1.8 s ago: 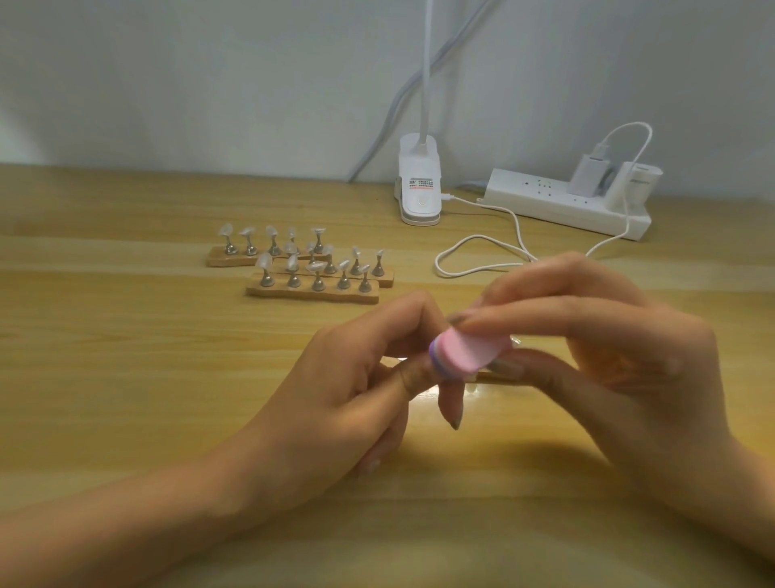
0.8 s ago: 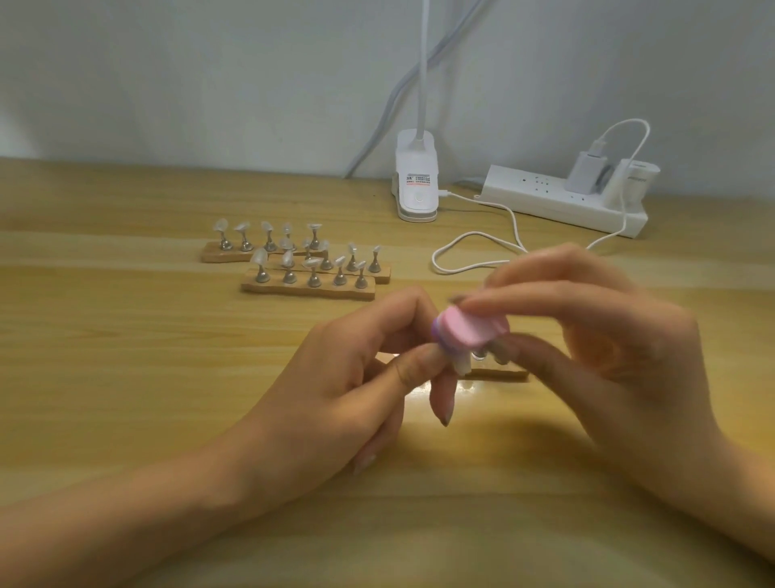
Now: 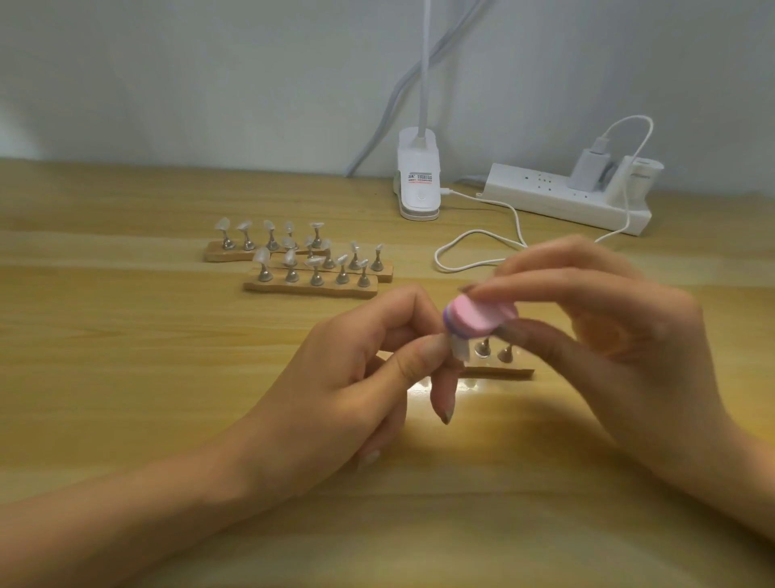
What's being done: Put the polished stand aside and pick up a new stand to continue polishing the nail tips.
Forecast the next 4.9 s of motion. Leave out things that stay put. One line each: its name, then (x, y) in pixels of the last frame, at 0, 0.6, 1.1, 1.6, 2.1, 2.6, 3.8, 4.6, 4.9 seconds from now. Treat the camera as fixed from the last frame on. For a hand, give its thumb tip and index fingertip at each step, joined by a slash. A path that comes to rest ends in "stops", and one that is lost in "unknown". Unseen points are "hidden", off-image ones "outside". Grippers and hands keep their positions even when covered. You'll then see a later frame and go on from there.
pink and purple nail buffer: (480, 315) (463, 347) (472, 321) (468, 304) (456, 341) (444, 371) (475, 312) (479, 355) (494, 317)
left hand: (452, 342)/(441, 364) (466, 337)/(440, 367) (456, 335)/(440, 361) (452, 331)/(441, 354) (455, 326)/(432, 352) (444, 333)/(429, 357) (446, 337)/(436, 359) (458, 343)/(449, 372) (456, 344)/(450, 374)
right hand: (483, 329)/(476, 292) (484, 336)/(470, 299) (487, 327)/(470, 287) (482, 321)/(461, 290) (473, 332)/(453, 297) (474, 334)/(450, 311) (487, 326)/(468, 288) (495, 339)/(480, 304) (502, 335)/(484, 295)

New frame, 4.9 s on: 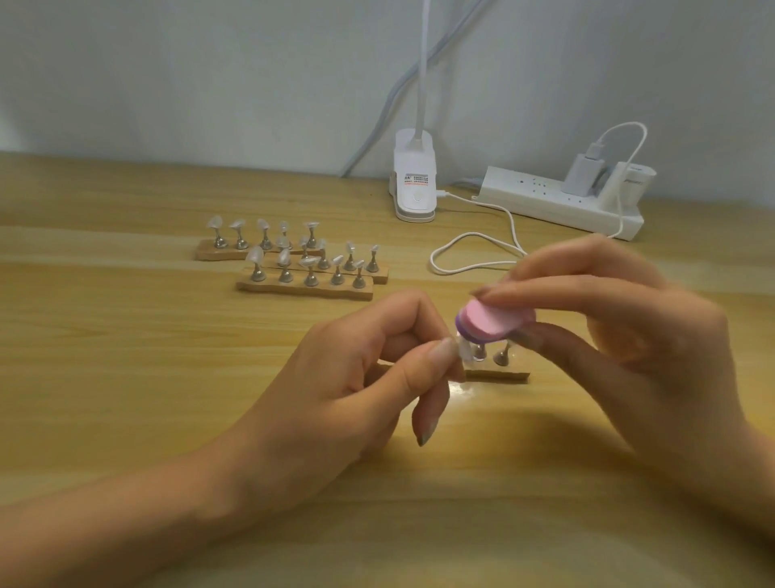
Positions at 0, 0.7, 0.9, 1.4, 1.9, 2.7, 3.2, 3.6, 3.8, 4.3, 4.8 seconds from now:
pink and purple nail buffer: (493, 320) (480, 342) (468, 364) (483, 338) (484, 327) (483, 331) (481, 348) (489, 318) (485, 331) (473, 350) (526, 286)
metal stand with nail tip: (463, 352) (464, 360) (465, 363) (466, 369) (467, 366) hidden hidden (468, 361) (466, 365) (474, 378) (397, 295)
left hand: (455, 346)/(448, 377) (450, 343)/(446, 370) (463, 344)/(448, 370) (455, 349)/(450, 378) (466, 352)/(446, 379) (452, 345)/(447, 375) (462, 352)/(455, 375) (457, 351)/(459, 377) (458, 349)/(459, 374) (462, 350)/(453, 373) (416, 314)/(410, 307)
right hand: (500, 338)/(483, 298) (494, 343)/(481, 297) (485, 348)/(470, 309) (495, 346)/(482, 304) (497, 329)/(491, 284) (493, 350)/(482, 303) (492, 353)/(470, 322) (496, 339)/(483, 295) (493, 348)/(477, 315) (493, 337)/(474, 314) (536, 305)/(523, 266)

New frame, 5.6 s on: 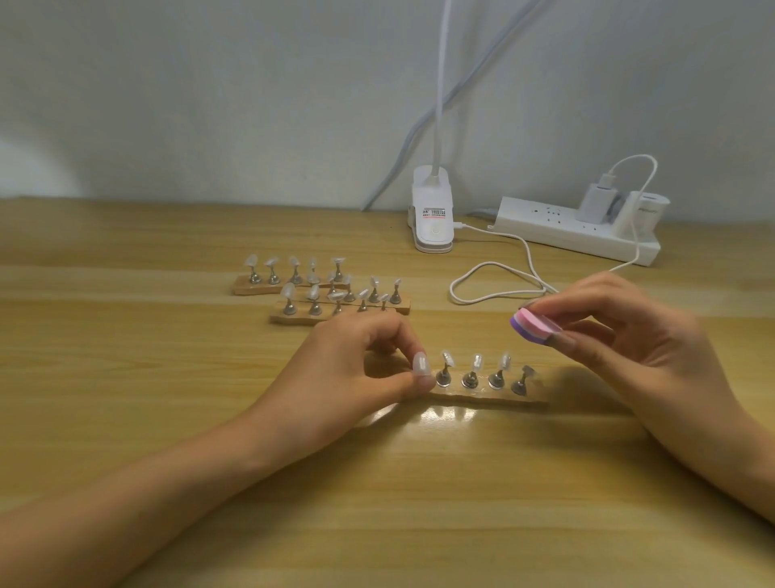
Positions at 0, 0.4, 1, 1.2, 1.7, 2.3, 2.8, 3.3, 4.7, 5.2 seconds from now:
pink and purple nail buffer: (535, 326) (535, 330) (529, 332) (528, 331) (538, 335) (512, 378) (520, 351) (522, 338) (523, 345) (510, 361)
metal stand with nail tip: (444, 370) (444, 370) (433, 364) (435, 365) (436, 349) (467, 365) (495, 379) (489, 373) (490, 378) (491, 386)
left hand: (436, 379)/(423, 373) (426, 371)/(414, 369) (433, 379)/(433, 365) (438, 378)/(437, 371) (451, 347)/(448, 345) (491, 381)/(488, 378) (483, 379)/(477, 381) (475, 377)/(474, 382) (476, 385)/(482, 400) (472, 376)/(481, 393)
right hand: (550, 332)/(530, 306) (560, 331)/(532, 306) (557, 335)/(523, 308) (553, 336)/(521, 310) (552, 332)/(530, 288) (527, 374)/(499, 335) (538, 373)/(522, 344) (528, 358)/(518, 325) (529, 357)/(519, 323) (520, 366)/(510, 323)

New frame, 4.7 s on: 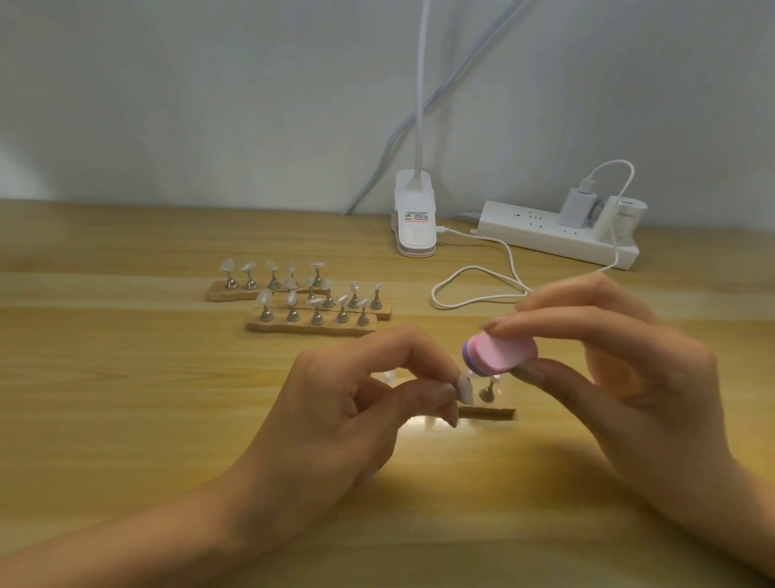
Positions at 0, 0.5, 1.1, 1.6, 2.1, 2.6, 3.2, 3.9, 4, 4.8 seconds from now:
pink and purple nail buffer: (499, 353) (486, 370) (482, 358) (474, 365) (462, 397) (461, 392) (477, 352) (481, 350) (462, 405) (504, 341)
metal stand with nail tip: (463, 389) (464, 397) (460, 387) (455, 397) hidden hidden (457, 380) (459, 381) (458, 380) (443, 369)
left hand: (451, 395)/(457, 411) (448, 386)/(457, 403) (442, 377)/(448, 406) (438, 377)/(452, 402) (441, 375)/(462, 394) (438, 371)/(457, 393) (443, 368)/(450, 391) (444, 372)/(456, 395) (440, 376)/(463, 396) (451, 367)/(455, 368)
right hand: (505, 366)/(495, 331) (497, 374)/(486, 331) (491, 372)/(476, 334) (488, 371)/(472, 333) (479, 382)/(467, 344) (480, 378)/(468, 337) (480, 366)/(473, 328) (485, 365)/(477, 331) (480, 376)/(465, 355) (519, 341)/(509, 298)

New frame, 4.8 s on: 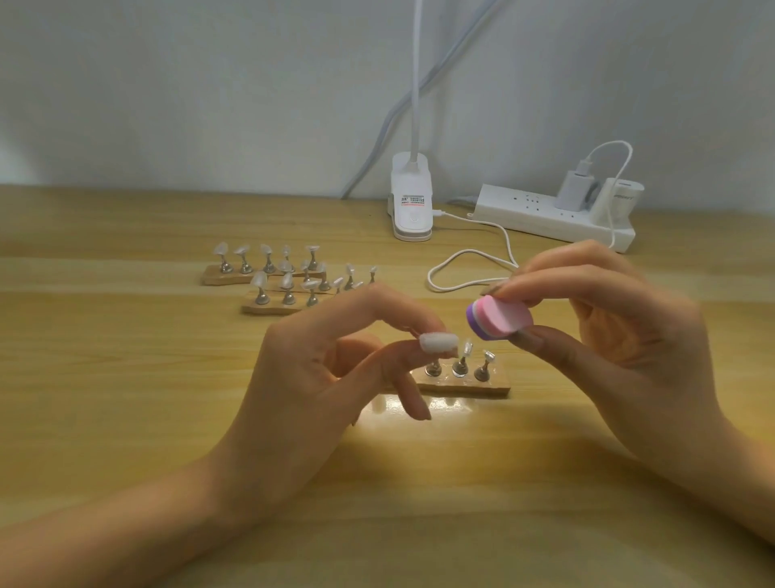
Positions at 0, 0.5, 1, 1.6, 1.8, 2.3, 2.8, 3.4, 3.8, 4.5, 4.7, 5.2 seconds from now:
pink and purple nail buffer: (499, 318) (489, 330) (478, 342) (470, 345) (455, 372) (457, 364) (477, 320) (453, 376) (472, 370) (450, 375) (459, 367) (438, 393)
left hand: (446, 342)/(449, 343) (448, 360)/(453, 358) (449, 356)/(439, 357) (448, 371)/(437, 359) (450, 375)/(435, 368) (454, 367)/(434, 357) (448, 369)/(435, 370) (451, 373)/(443, 371) (452, 374)/(453, 389) (446, 370)/(457, 379) (448, 370)/(460, 381) (449, 378)/(457, 380)
right hand: (513, 317)/(504, 274) (499, 338)/(491, 293) (487, 354)/(477, 309) (480, 352)/(469, 312) (473, 358)/(462, 321) (465, 371)/(452, 336) (479, 346)/(468, 304) (472, 361)/(462, 321) (485, 366)/(476, 320) (471, 363)/(459, 327) (474, 362)/(462, 325) (465, 368)/(453, 335)

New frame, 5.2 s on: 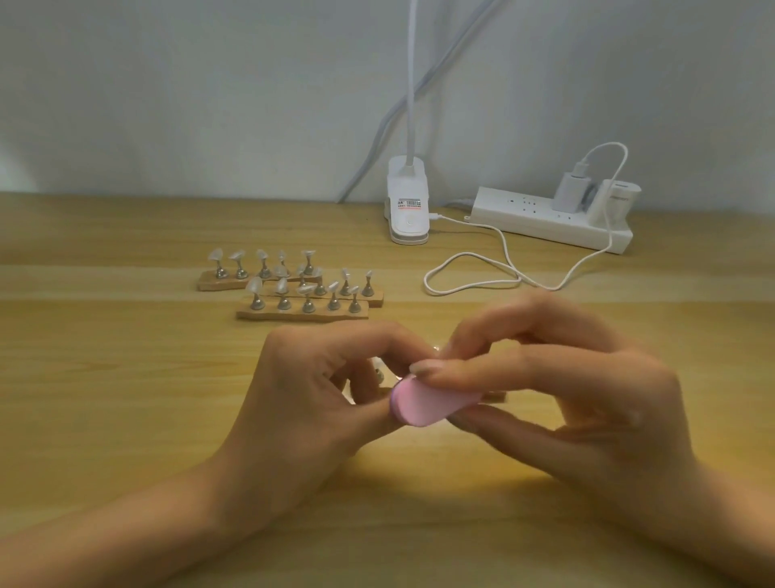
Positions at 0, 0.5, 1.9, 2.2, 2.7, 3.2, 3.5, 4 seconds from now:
pink and purple nail buffer: (432, 400) (448, 377) (458, 374) (451, 371) (466, 332) (473, 326) (451, 371) (462, 368)
left hand: (443, 384)/(452, 386) (441, 376)/(447, 389) (447, 366)/(428, 380) stops
right hand: (460, 373)/(447, 340) (465, 364)/(458, 324) (471, 358)/(464, 323) (467, 355)/(456, 319) (471, 346)/(461, 312) (473, 343)/(467, 308) (468, 349)/(461, 314) (477, 354)/(470, 320)

